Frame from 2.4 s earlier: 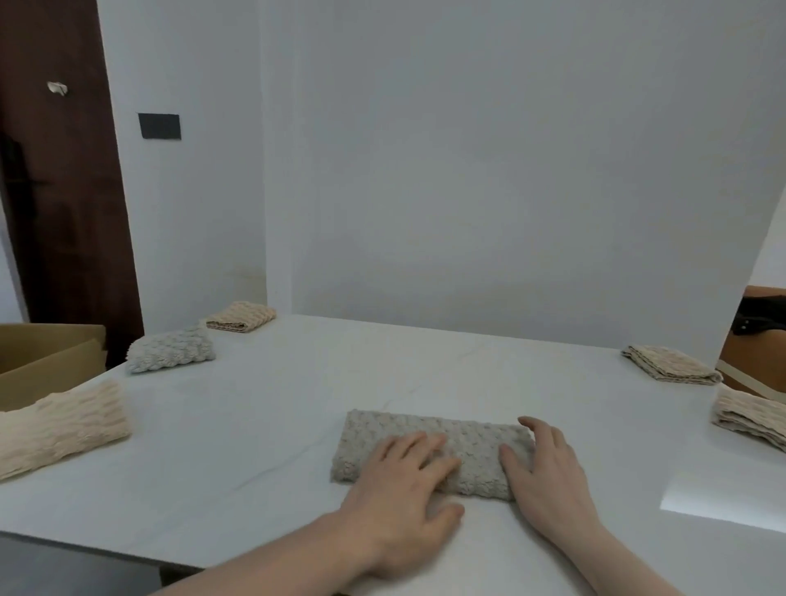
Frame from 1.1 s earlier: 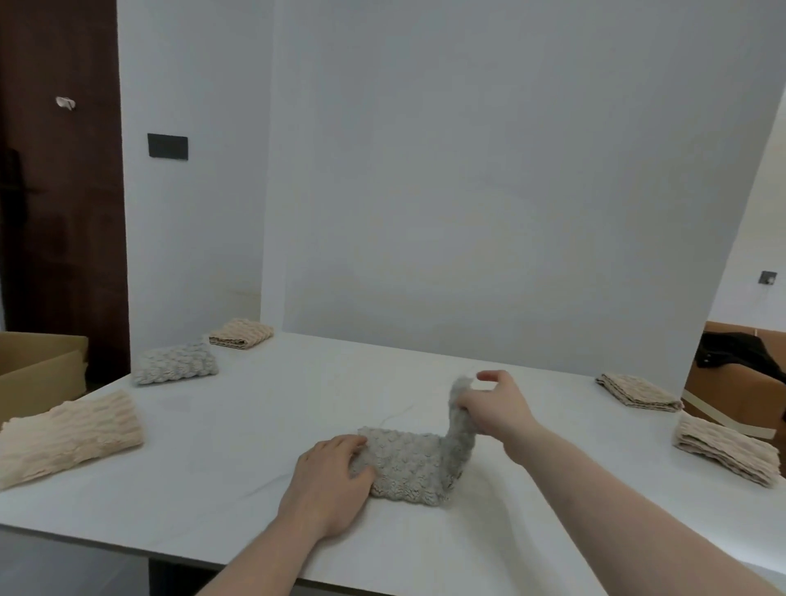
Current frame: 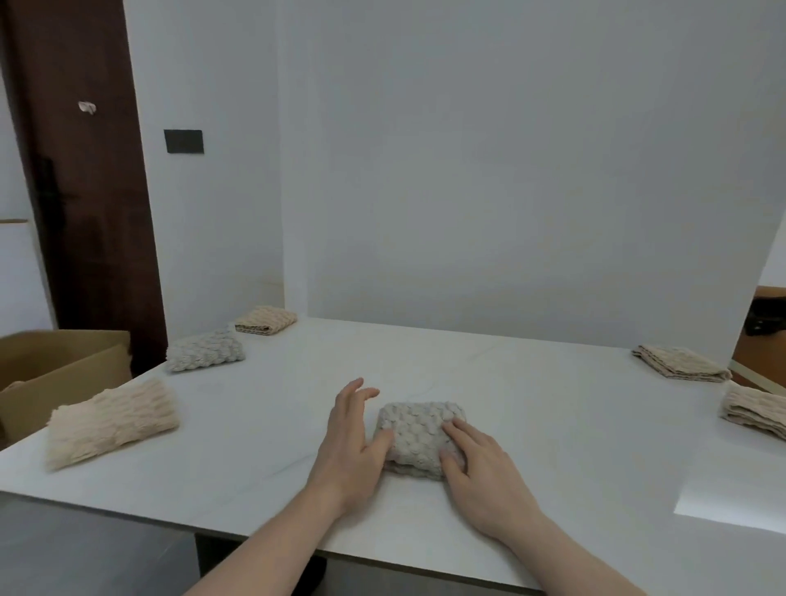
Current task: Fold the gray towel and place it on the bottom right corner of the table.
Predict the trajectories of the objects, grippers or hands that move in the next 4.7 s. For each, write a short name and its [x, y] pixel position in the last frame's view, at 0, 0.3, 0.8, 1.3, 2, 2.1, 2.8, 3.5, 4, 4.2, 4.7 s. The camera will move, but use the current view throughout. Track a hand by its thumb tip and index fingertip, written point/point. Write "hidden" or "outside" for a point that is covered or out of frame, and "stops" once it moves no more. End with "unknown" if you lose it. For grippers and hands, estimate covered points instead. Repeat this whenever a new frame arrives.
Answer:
gray textured towel: [421, 435] [423, 435] [424, 436] [424, 429] [458, 345] [463, 349] [592, 352] outside outside outside outside
left hand: [387, 426]/[380, 393] [408, 440]/[403, 409] [402, 441]/[392, 408] [398, 453]/[395, 407] [424, 346]/[438, 308] [423, 349]/[441, 308] [555, 348]/[562, 340] outside outside outside outside
right hand: [444, 447]/[445, 414] [441, 447]/[451, 414] [444, 443]/[465, 416] [450, 451]/[459, 408] [518, 379]/[497, 362] [519, 378]/[505, 367] [645, 350]/[637, 351] outside outside outside outside

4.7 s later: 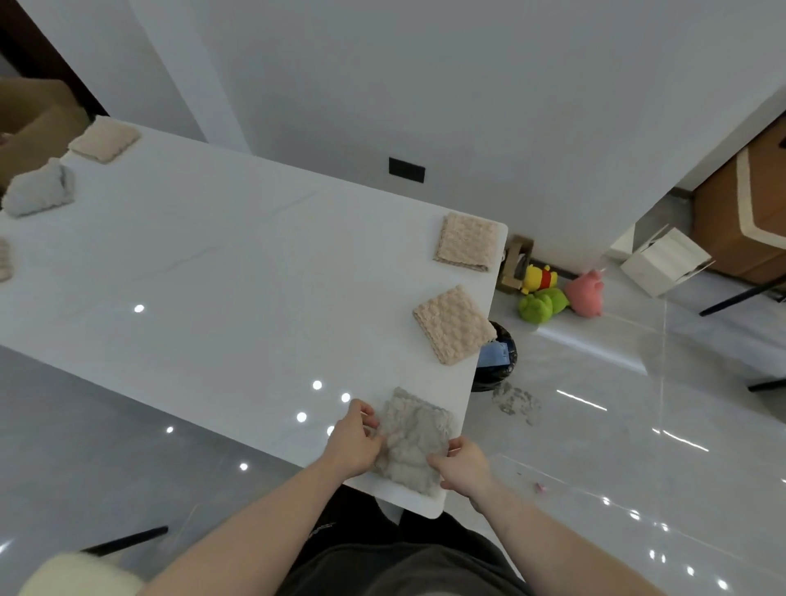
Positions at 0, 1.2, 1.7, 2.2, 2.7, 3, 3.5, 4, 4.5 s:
left hand: [382, 435]/[372, 416] [396, 417]/[397, 397] [416, 326]/[407, 305] [430, 314]/[422, 307] [421, 333]/[415, 334] [419, 333]/[409, 319] [419, 361]/[429, 326] [394, 473]/[399, 434] [283, 425]/[299, 383]
right hand: [429, 457]/[438, 457] [445, 425]/[452, 418] [465, 357]/[484, 355] [473, 332]/[475, 334] [477, 325]/[489, 319] [474, 328]/[492, 317] [461, 366]/[458, 331] [447, 456]/[441, 417] [361, 427]/[359, 390]

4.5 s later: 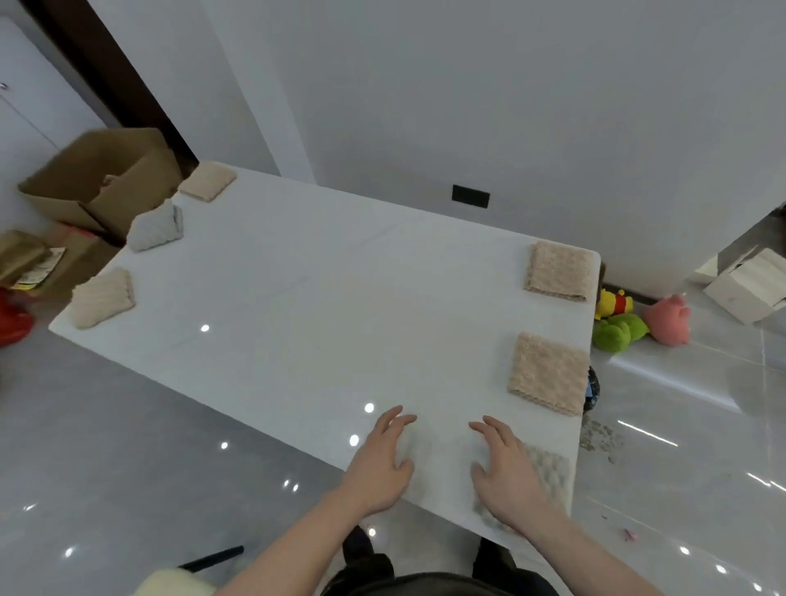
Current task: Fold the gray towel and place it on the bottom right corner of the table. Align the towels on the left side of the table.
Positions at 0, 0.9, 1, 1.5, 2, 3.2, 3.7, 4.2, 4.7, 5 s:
light beige folded towel: [101, 297] [101, 297] [101, 297] [101, 297] [101, 297] [101, 307] [102, 317] [105, 318] [108, 321] [109, 324]
left hand: [403, 461]/[415, 418] [97, 375]/[101, 342] [73, 369]/[76, 338] [31, 323]/[48, 303] [33, 312]/[53, 295] [62, 295]/[58, 293] [57, 298]/[71, 297] [52, 314]/[77, 289] [49, 311]/[83, 289] [61, 256]/[85, 242]
right hand: [478, 467]/[472, 427] [191, 337]/[194, 316] [163, 328]/[166, 306] [108, 318]/[122, 299] [104, 315]/[126, 303] [88, 297]/[111, 303] [88, 311]/[106, 310] [75, 327]/[101, 298] [54, 322]/[96, 308] [85, 280]/[102, 276]

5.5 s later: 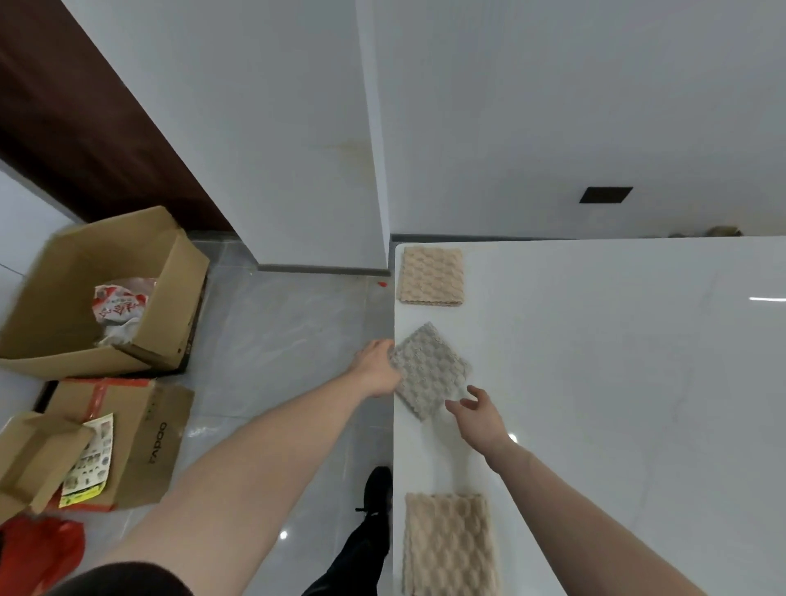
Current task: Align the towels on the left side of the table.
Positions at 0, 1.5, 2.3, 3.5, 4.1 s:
gray folded towel: [429, 370] [435, 399] stops
left hand: [404, 369]/[393, 345] [413, 423]/[416, 373] [415, 344]/[408, 318] [408, 451]/[434, 416] outside/[474, 552]
right hand: [449, 401]/[469, 388] [452, 423]/[460, 377] [445, 424]/[443, 386] [468, 551]/[448, 523] outside/[538, 573]

